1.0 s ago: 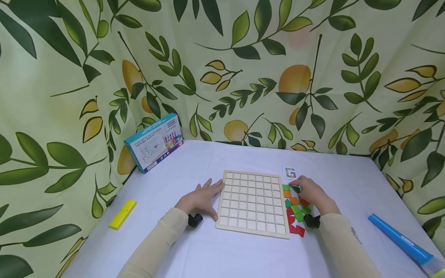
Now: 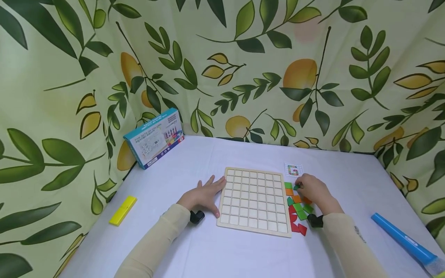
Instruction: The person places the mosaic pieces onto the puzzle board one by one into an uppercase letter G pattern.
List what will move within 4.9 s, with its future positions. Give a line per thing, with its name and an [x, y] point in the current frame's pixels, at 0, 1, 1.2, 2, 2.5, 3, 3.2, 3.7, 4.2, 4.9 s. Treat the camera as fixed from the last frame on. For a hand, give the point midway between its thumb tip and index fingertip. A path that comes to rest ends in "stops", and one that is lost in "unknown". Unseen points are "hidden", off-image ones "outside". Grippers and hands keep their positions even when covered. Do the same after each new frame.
dark green quarter-circle tile: [297, 186] [241, 177] [238, 178] stops
light green square tile: [289, 185] [289, 185] [289, 185] [289, 185] [289, 185] [289, 184] [289, 182] [253, 178] [245, 179] [246, 180]
right hand: [299, 192] [243, 179] [240, 180] [263, 176] [292, 185] [292, 187] [290, 184] [255, 180] [246, 181] [284, 182]

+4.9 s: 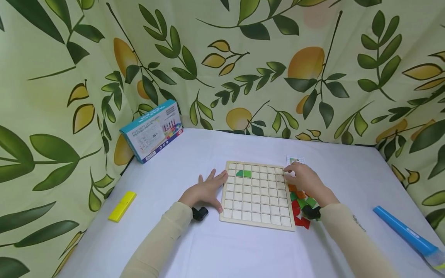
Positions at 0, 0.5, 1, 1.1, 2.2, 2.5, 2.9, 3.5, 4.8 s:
orange square tile: [292, 188] [291, 187] [292, 187] [292, 187] [292, 180] [269, 175] [257, 175] stops
right hand: [287, 177] [293, 189] [295, 189] [295, 189] [292, 185] [271, 178] [257, 178] [288, 175] [300, 197]

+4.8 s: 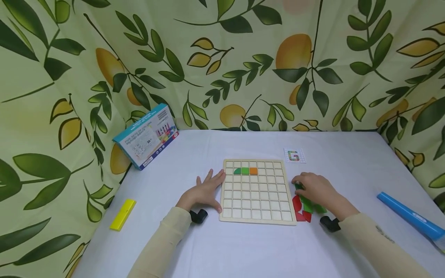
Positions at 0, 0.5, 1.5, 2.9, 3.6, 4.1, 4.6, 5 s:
dark green quarter-circle tile: [298, 186] [279, 174] [261, 171] stops
light green square tile: hidden hidden hidden [318, 198] [318, 198] [286, 177] [239, 176] [235, 178]
right hand: [298, 191] [279, 177] [265, 169] [318, 195] [324, 203] [291, 182] [245, 181] [240, 181]

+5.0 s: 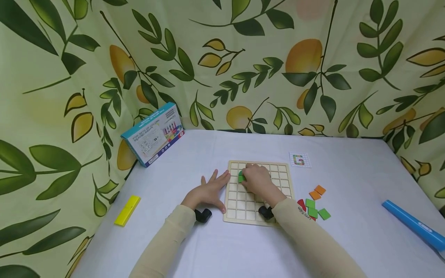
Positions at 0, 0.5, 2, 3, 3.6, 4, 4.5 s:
orange square tile: [315, 195] [315, 195] [263, 184] [241, 185] stops
right hand: [246, 182] [265, 179] [263, 186] [241, 190] [303, 194] [313, 206] [312, 205]

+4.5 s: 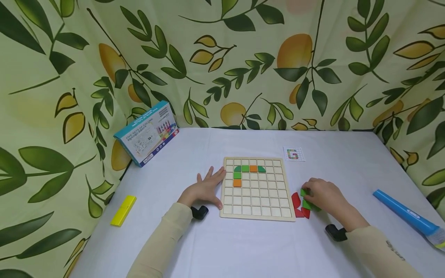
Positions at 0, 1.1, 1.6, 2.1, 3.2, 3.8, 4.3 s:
light green square tile: [304, 192] [236, 190] stops
red quarter-circle tile: [296, 197] [296, 197] [296, 197] [296, 197] [298, 192] [275, 190] [238, 200]
right hand: [307, 198] [238, 193] [265, 188] [302, 196] [300, 195] [276, 193] [238, 203]

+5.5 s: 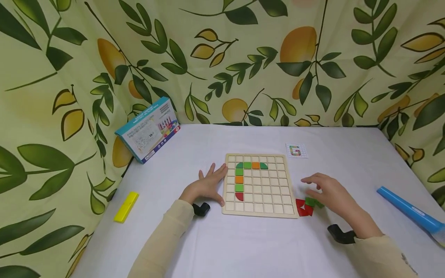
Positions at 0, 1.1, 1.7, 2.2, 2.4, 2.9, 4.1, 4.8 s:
light green square tile: [310, 202] [274, 190] [249, 197] stops
orange square tile: [318, 179] [318, 179] [318, 179] [318, 179] [318, 179] [317, 179] [258, 197] [258, 196]
right hand: [305, 191] [277, 193] [251, 198] [257, 195] [280, 187] [318, 182] [258, 200] [293, 191]

